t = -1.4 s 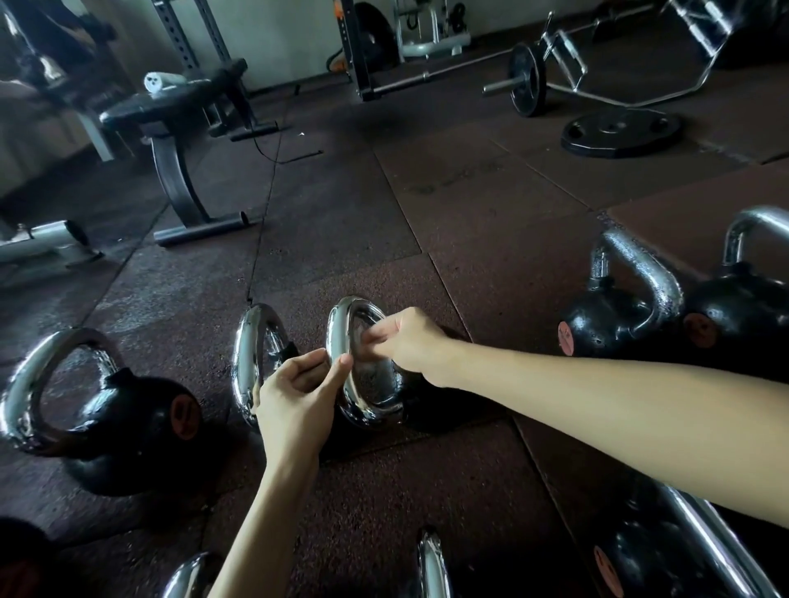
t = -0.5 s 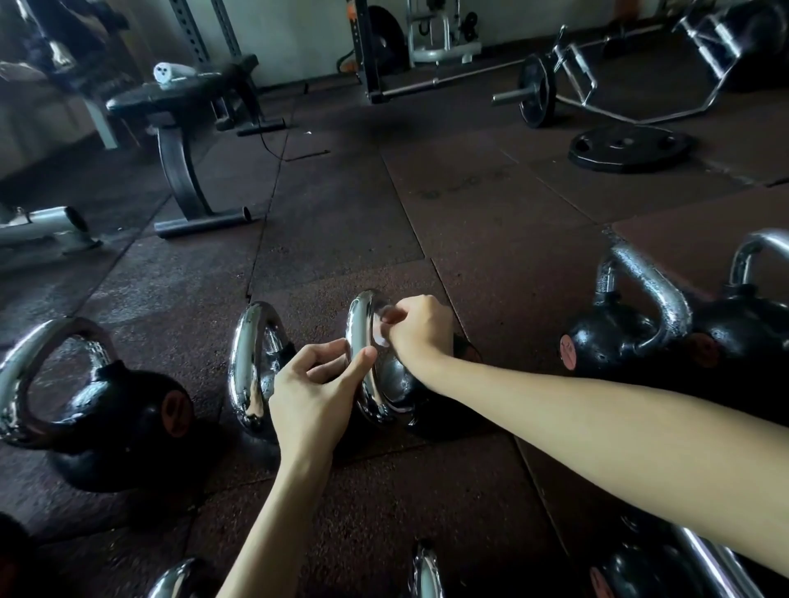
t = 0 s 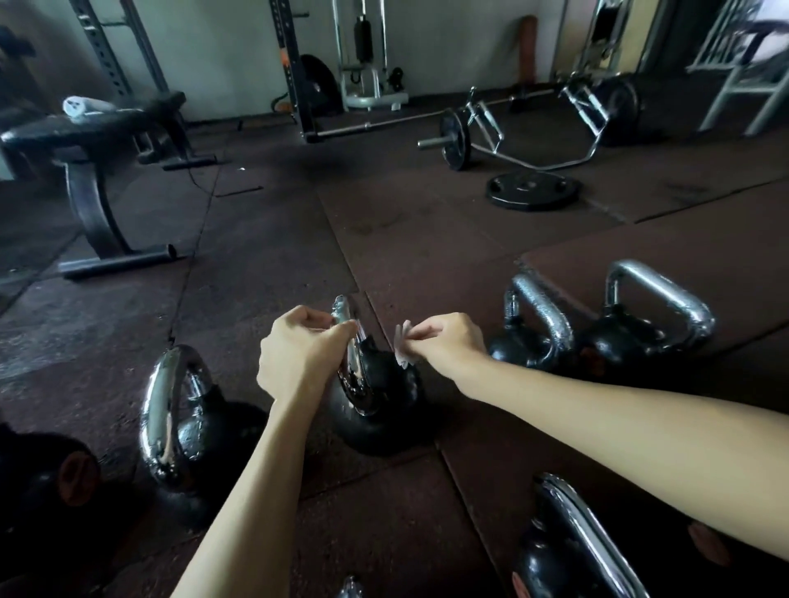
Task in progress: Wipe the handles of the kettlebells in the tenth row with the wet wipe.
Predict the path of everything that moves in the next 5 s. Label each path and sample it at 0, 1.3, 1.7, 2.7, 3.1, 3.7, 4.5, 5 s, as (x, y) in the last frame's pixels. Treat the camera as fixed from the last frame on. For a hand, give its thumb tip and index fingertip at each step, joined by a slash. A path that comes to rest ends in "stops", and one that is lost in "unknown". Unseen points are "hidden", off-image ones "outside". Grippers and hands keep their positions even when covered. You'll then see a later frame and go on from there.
white wet wipe: (402, 344) (477, 357) (471, 353) (561, 322) (550, 316) (531, 295) (510, 297) (489, 289)
black kettlebell with rounded chrome handle: (374, 388) (388, 393) (386, 392) (392, 374) stops
small black kettlebell with chrome handle: (528, 333) (528, 333) (528, 333) (528, 333) (553, 345) (562, 340) (554, 340) (555, 336)
left hand: (354, 318)/(332, 323) (386, 368)/(396, 317) (388, 367)/(394, 323) (533, 355)/(530, 354) (577, 348)/(552, 346) (569, 312)/(547, 323) (561, 355)/(537, 356) (554, 358)/(545, 357)
right hand: (401, 338)/(407, 338) (470, 358)/(481, 351) (467, 354)/(478, 346) (573, 319)/(563, 313) (565, 318)/(554, 315) (541, 292)/(529, 292) (517, 288)/(507, 291) (503, 283)/(492, 283)

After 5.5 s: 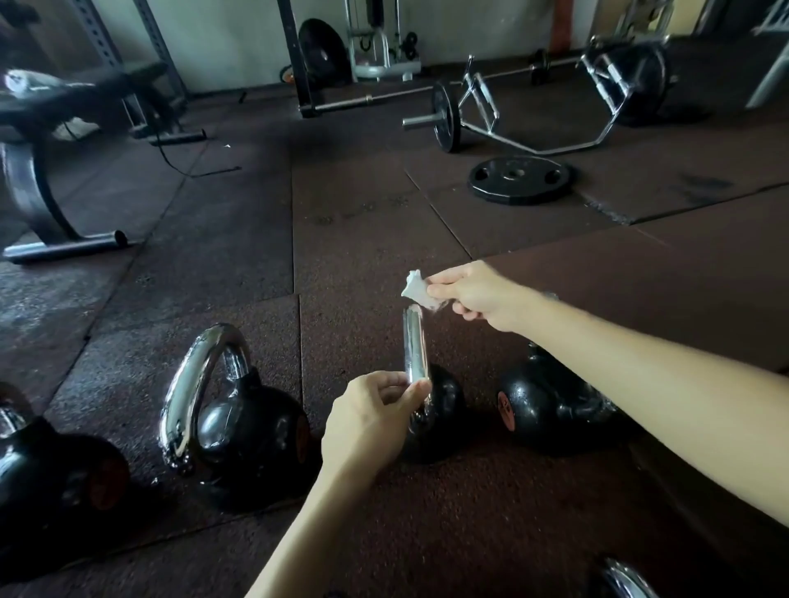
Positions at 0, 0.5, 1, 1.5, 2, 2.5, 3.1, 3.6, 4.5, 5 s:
white wet wipe: (420, 291) (394, 320) (421, 390) (422, 395) (423, 435) (417, 445) (420, 352) (461, 322) (359, 330) (348, 356)
small black kettlebell with chrome handle: (428, 395) (418, 404) (419, 391) (428, 395) (417, 399) (418, 399) (443, 400) (419, 399) (374, 409) (376, 408)
left hand: (427, 378)/(414, 379) (389, 318)/(386, 306) (448, 410)/(446, 395) (439, 397)/(413, 377) (439, 443)/(408, 432) (430, 450)/(399, 439) (442, 368)/(400, 314) (429, 330)/(405, 331) (343, 370)/(350, 362) (340, 363)/(347, 357)
right hand: (428, 293)/(422, 286) (408, 315)/(400, 318) (434, 326)/(401, 315) (442, 326)/(405, 314) (449, 338)/(405, 317) (448, 344)/(406, 322) (427, 353)/(434, 362) (463, 322)/(468, 324) (358, 333)/(367, 329) (354, 369)/(353, 353)

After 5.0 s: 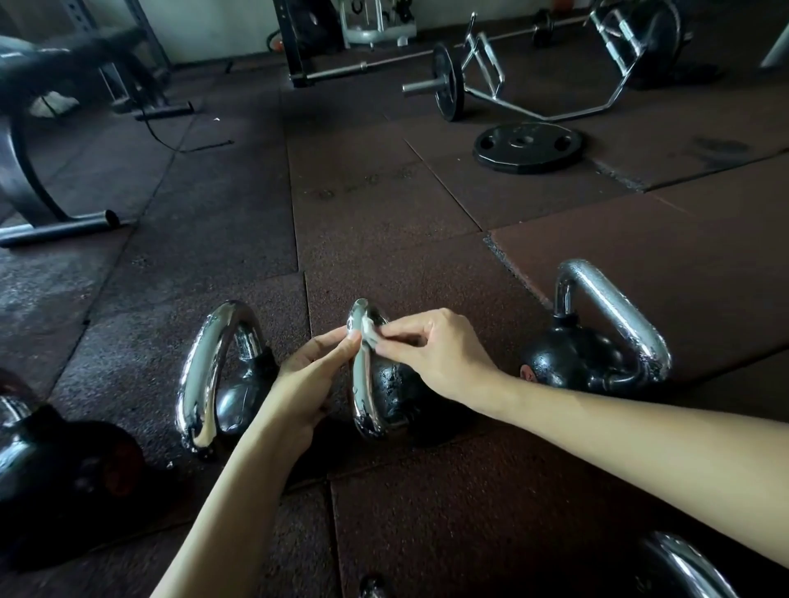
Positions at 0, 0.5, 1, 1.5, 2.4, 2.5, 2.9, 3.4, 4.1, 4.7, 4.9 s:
white wet wipe: (370, 332) (365, 393) (416, 376) (475, 296) (422, 303) (446, 296) (486, 292) (525, 314) (498, 409) (382, 313) (406, 300)
small black kettlebell with chrome handle: (401, 385) (394, 369) (416, 377) (440, 377) (459, 371) (467, 371) (485, 371) (500, 378) (470, 367) (434, 388) (434, 388)
left hand: (361, 339)/(367, 333) (353, 333)/(359, 331) (386, 317)/(377, 320) (434, 279)/(424, 280) (423, 304)/(418, 309) (446, 300)/(445, 309) (482, 282)/(488, 310) (519, 326)/(513, 315) (486, 411)/(495, 401) (382, 325)/(387, 345) (401, 315)/(401, 324)
right hand: (377, 345)/(375, 329) (378, 405)/(375, 387) (416, 381)/(417, 372) (489, 305)/(482, 294) (471, 332)/(477, 274) (487, 335)/(491, 279) (526, 336)/(517, 289) (552, 339)/(539, 292) (516, 341)/(505, 289) (414, 320)/(401, 287) (415, 271)/(406, 278)

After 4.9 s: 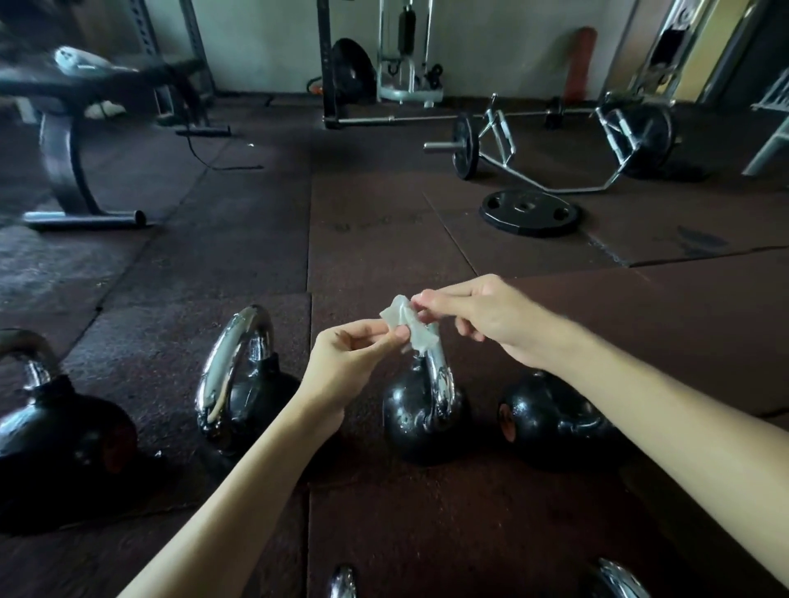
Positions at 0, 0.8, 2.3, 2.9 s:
white wet wipe: (411, 323) (487, 319) (375, 404) (366, 372)
small black kettlebell with chrome handle: (425, 404) (427, 402) (389, 396) (377, 404)
left hand: (405, 335)/(403, 343) (454, 339)/(421, 327) (363, 366)/(354, 348) (358, 370)/(343, 354)
right hand: (422, 300)/(412, 305) (498, 319)/(496, 313) (374, 414)/(368, 404) (362, 379)/(365, 368)

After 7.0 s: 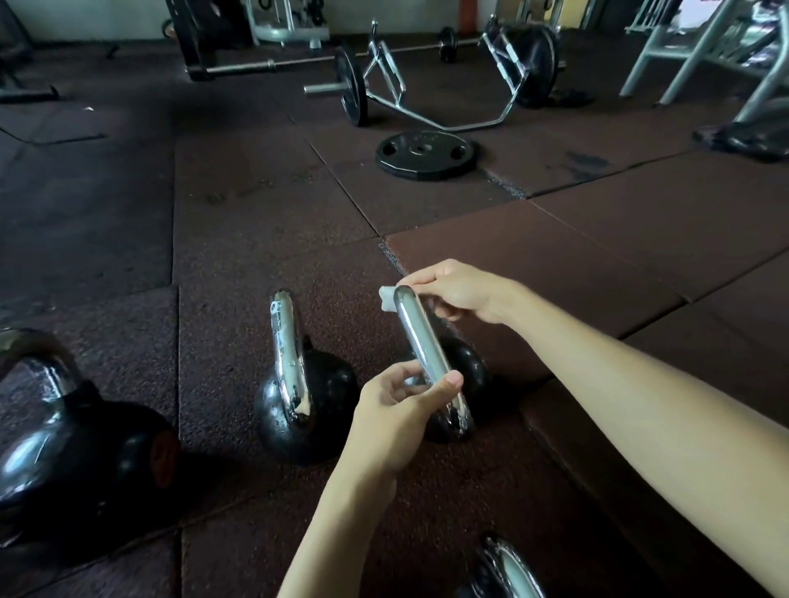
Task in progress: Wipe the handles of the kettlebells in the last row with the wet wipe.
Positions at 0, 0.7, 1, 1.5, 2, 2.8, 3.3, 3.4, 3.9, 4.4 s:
white wet wipe: (390, 298) (549, 335) (527, 347) (513, 375) (503, 402) (514, 381) (521, 296) (519, 300) (513, 277) (413, 325)
small black kettlebell with chrome handle: (441, 367) (457, 358) (457, 367) (452, 369) (451, 372) (454, 364) (446, 348) (447, 347) (447, 350) (450, 337)
left hand: (454, 376)/(446, 370) (454, 310)/(447, 279) (483, 348)/(492, 322) (487, 349)/(495, 315) (486, 351)/(493, 317) (470, 319)/(452, 269) (442, 282)/(399, 296) (426, 291)/(414, 296) (414, 303)/(412, 300) (416, 300)/(417, 294)
right hand: (409, 289)/(391, 292) (550, 338)/(554, 336) (521, 345)/(528, 349) (507, 374)/(514, 376) (497, 401)/(506, 398) (495, 390)/(509, 380) (517, 303)/(522, 292) (512, 303)/(522, 296) (500, 291)/(513, 285) (410, 321)/(414, 322)

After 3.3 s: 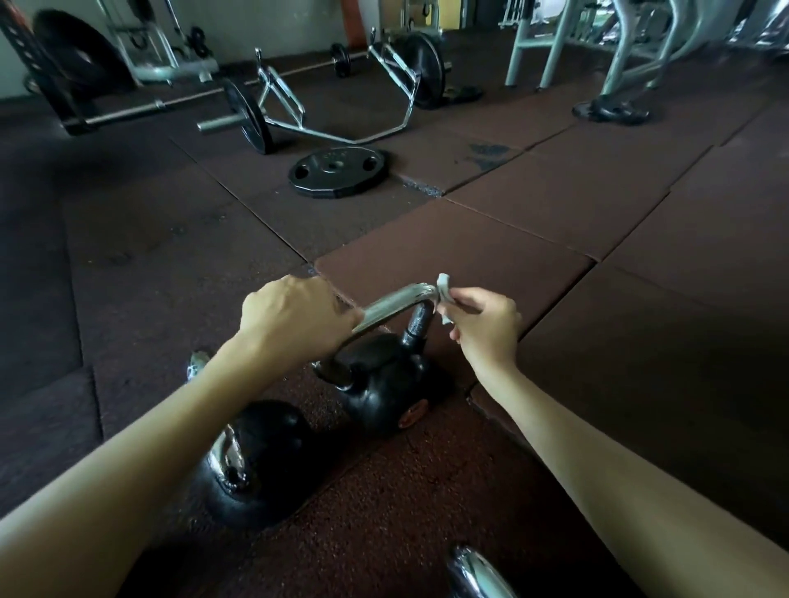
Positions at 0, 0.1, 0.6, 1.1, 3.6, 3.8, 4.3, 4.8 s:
white wet wipe: (444, 297) (443, 301) (431, 282) (343, 353) (339, 289) (390, 289) (417, 328) (451, 334)
small black kettlebell with chrome handle: (382, 366) (382, 366) (383, 368) (383, 355) (375, 356) (378, 379) (379, 382) (378, 387)
left hand: (362, 304)/(323, 327) (347, 316)/(338, 323) (339, 331)/(338, 328) (340, 327)/(340, 321) (411, 395)/(407, 362) (326, 308)/(323, 291) (334, 306)/(333, 305) (324, 326)/(328, 321)
right hand: (441, 305)/(443, 292) (438, 305)/(445, 296) (422, 298)/(432, 288) (338, 350)/(343, 349) (357, 298)/(354, 291) (396, 297)/(401, 286) (413, 354)/(414, 319) (447, 354)/(457, 340)

